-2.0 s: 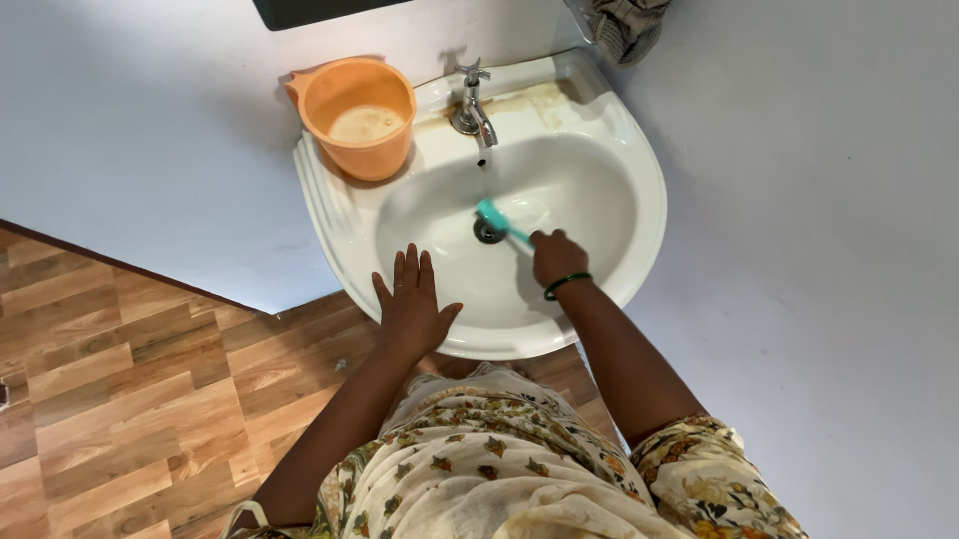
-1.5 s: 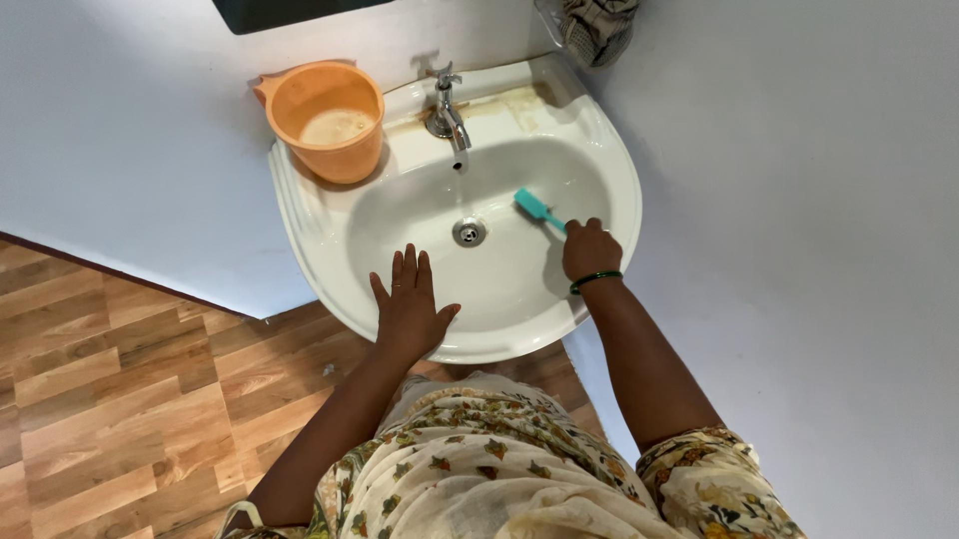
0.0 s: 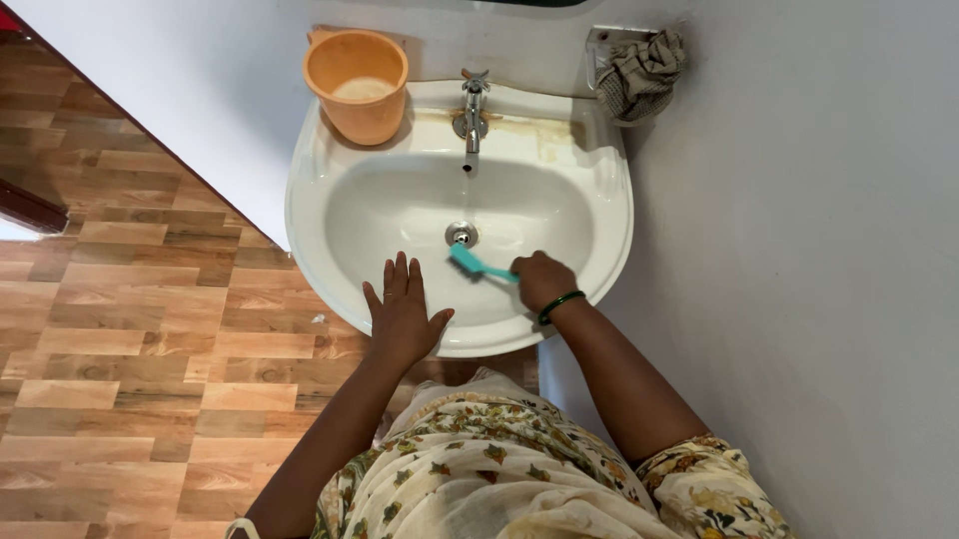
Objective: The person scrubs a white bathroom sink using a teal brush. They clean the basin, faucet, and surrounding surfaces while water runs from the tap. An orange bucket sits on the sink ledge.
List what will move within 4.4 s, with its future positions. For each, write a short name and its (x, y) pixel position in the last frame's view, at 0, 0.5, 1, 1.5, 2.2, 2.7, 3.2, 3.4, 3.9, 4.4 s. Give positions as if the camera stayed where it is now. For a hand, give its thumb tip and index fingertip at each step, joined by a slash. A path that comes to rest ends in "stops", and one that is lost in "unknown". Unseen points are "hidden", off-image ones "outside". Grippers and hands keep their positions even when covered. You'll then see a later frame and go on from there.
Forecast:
teal scrub brush: (485, 269) (461, 287) (480, 276) (467, 260) (465, 244) (444, 249) (402, 92) (390, 83) (394, 102) (390, 65)
left hand: (448, 312)/(410, 262) (444, 313)/(404, 264) (437, 314)/(395, 269) (432, 311)/(389, 270) (423, 310)/(377, 271) (414, 305)/(371, 263) (385, 244)/(353, 186) (385, 200)/(355, 134) (376, 208)/(356, 144) (362, 210)/(340, 148)
right hand: (526, 286)/(517, 275) (501, 304)/(495, 290) (515, 292)/(508, 280) (500, 280)/(494, 266) (495, 273)/(491, 256) (476, 277)/(470, 260) (453, 132)/(450, 110) (424, 99)/(424, 89) (424, 86)/(425, 88) (432, 62)/(429, 60)

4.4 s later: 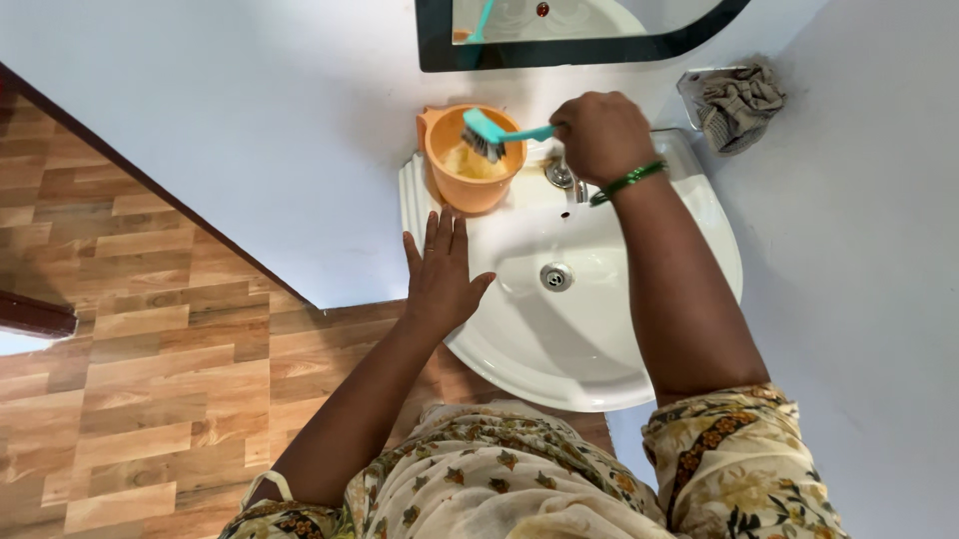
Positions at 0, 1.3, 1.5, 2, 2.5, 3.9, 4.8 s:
teal scrub brush: (515, 136) (523, 179) (526, 163) (543, 173) (559, 218) (545, 201) (557, 201)
left hand: (491, 278)/(456, 220) (497, 291)/(465, 230) (501, 290)/(468, 229) (506, 295)/(474, 233) (508, 315)/(484, 258) (520, 321)/(502, 263) (522, 323)/(502, 265)
right hand: (562, 129)/(556, 126) (573, 209)/(566, 200) (570, 211)/(570, 192) (583, 222)/(582, 203) (588, 255)/(586, 242) (567, 236)/(565, 220) (576, 237)/(573, 219)

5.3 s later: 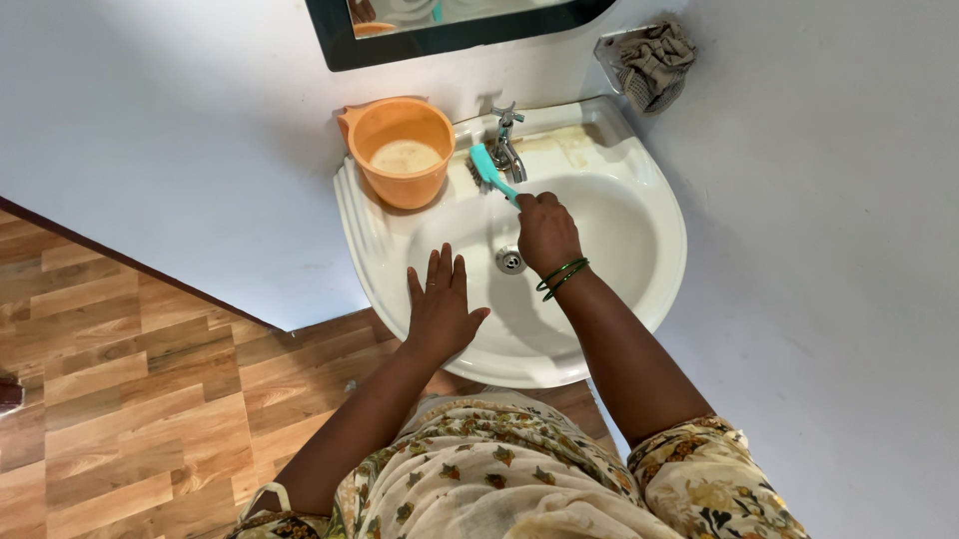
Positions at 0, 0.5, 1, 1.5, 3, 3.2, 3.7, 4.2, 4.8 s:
teal scrub brush: (499, 183) (509, 153) (540, 142) (544, 135) (567, 154) (563, 154) (558, 162) (565, 183) (572, 193)
left hand: (484, 313)/(457, 258) (487, 311)/(459, 255) (495, 309)/(468, 252) (494, 308)/(467, 252) (549, 303)/(509, 256) (558, 301)/(517, 257) stops
right hand: (525, 218)/(521, 202) (542, 199)/(537, 179) (565, 185)/(565, 166) (571, 178)/(571, 158) (600, 174)/(593, 162) (593, 176)/(586, 163) (596, 186)/(583, 172) (607, 210)/(586, 191) (621, 223)/(599, 204)

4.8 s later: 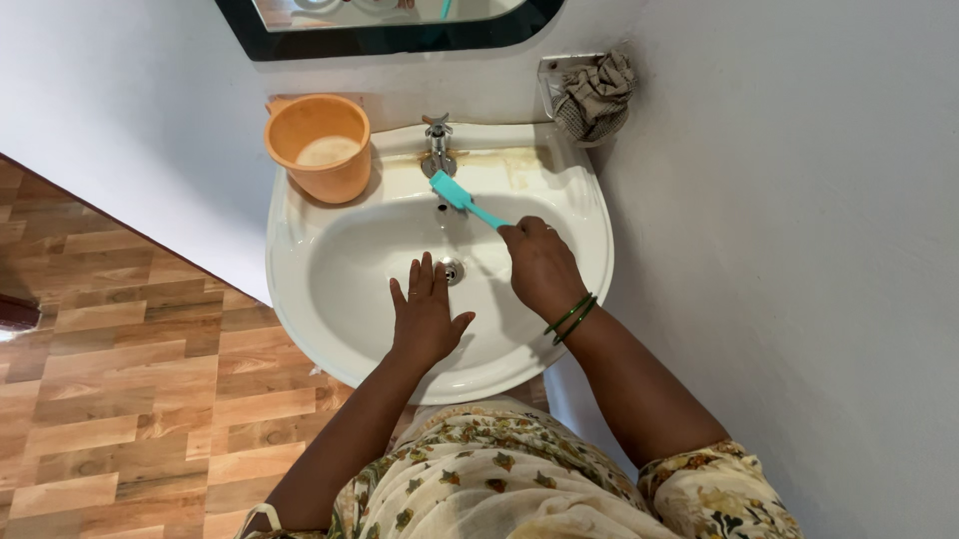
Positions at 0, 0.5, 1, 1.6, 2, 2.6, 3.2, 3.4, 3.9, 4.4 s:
teal scrub brush: (477, 211) (528, 194) (541, 179) (550, 168) (503, 167) (536, 165) (498, 192) (519, 187) (498, 188) (491, 192)
left hand: (469, 317)/(437, 266) (480, 315)/(450, 263) (479, 318)/(447, 268) (485, 317)/(449, 266) (482, 315)/(448, 267) (480, 315)/(450, 264) (489, 321)/(457, 267) (488, 322)/(455, 266) (486, 323)/(451, 272) (484, 321)/(447, 272)
right hand: (523, 250)/(505, 227) (551, 224)/(549, 211) (564, 209)/(559, 200) (572, 192)/(567, 180) (526, 187)/(522, 179) (564, 190)/(557, 180) (536, 223)/(526, 207) (549, 217)/(540, 203) (533, 215)/(526, 202) (526, 213)/(517, 202)

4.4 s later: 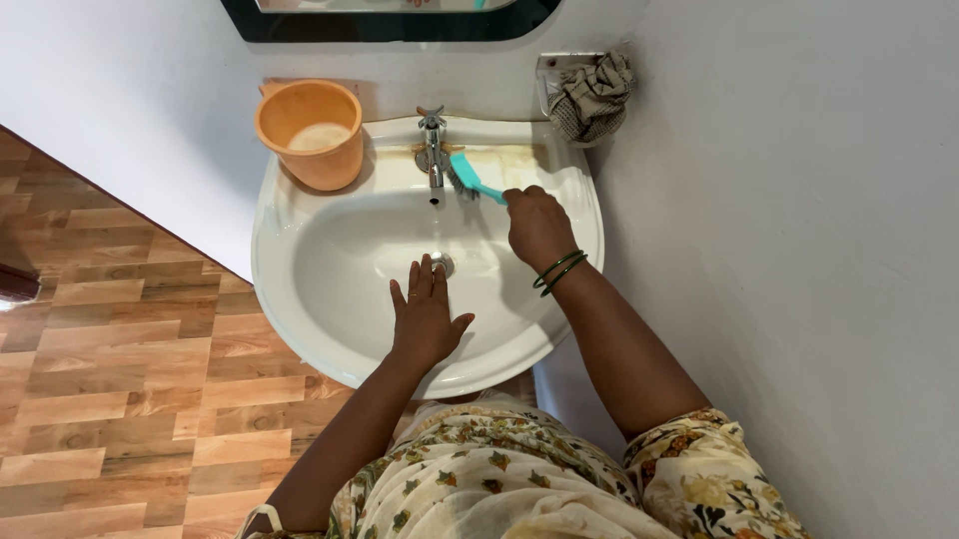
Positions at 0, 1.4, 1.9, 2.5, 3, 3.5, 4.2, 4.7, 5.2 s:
teal scrub brush: (482, 189) (510, 205) (520, 206) (514, 194) (529, 171) (502, 165) (495, 174) (500, 194) (470, 236)
left hand: (469, 318)/(436, 267) (477, 318)/(451, 263) (484, 319)/(458, 265) (483, 318)/(453, 266) (478, 317)/(446, 263) (467, 319)/(433, 269) stops
right hand: (517, 212)/(509, 200) (539, 243)/(534, 224) (552, 237)/(547, 222) (549, 220)/(544, 207) (556, 201)/(551, 188) (537, 192)/(527, 180) (529, 195)/(522, 183) (532, 223)/(524, 207) (513, 266)/(498, 248)

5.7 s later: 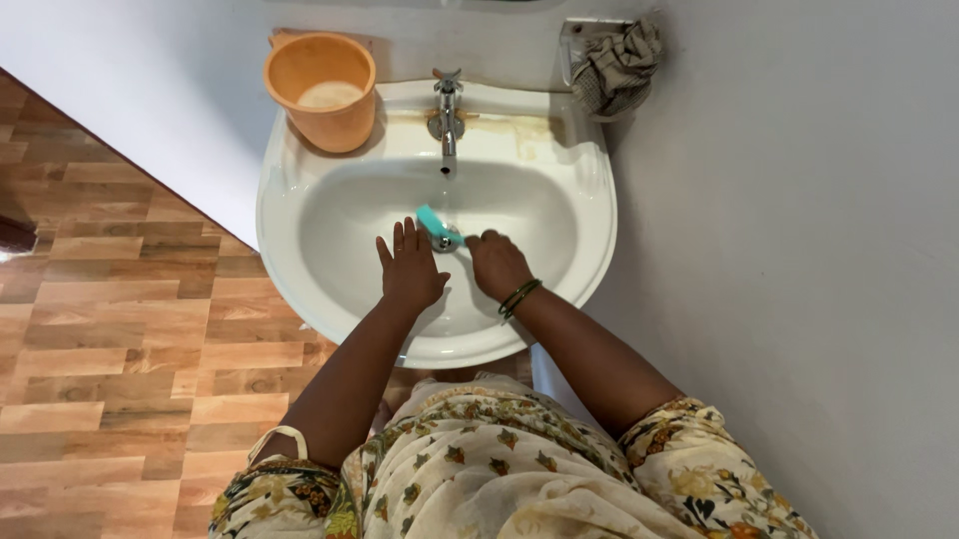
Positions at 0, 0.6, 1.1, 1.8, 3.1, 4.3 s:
teal scrub brush: (447, 234) (425, 242) (471, 232) (442, 246) (410, 246) (404, 247)
left hand: (445, 278)/(418, 228) (428, 282)/(397, 234) (444, 297)/(421, 250) (463, 277)/(453, 236) (419, 299)/(396, 252) (397, 277)/(378, 228)
right hand: (484, 260)/(473, 248) (467, 263)/(454, 247) (496, 260)/(490, 248) (464, 273)/(466, 269) (430, 292)/(425, 261) (423, 287)/(417, 262)

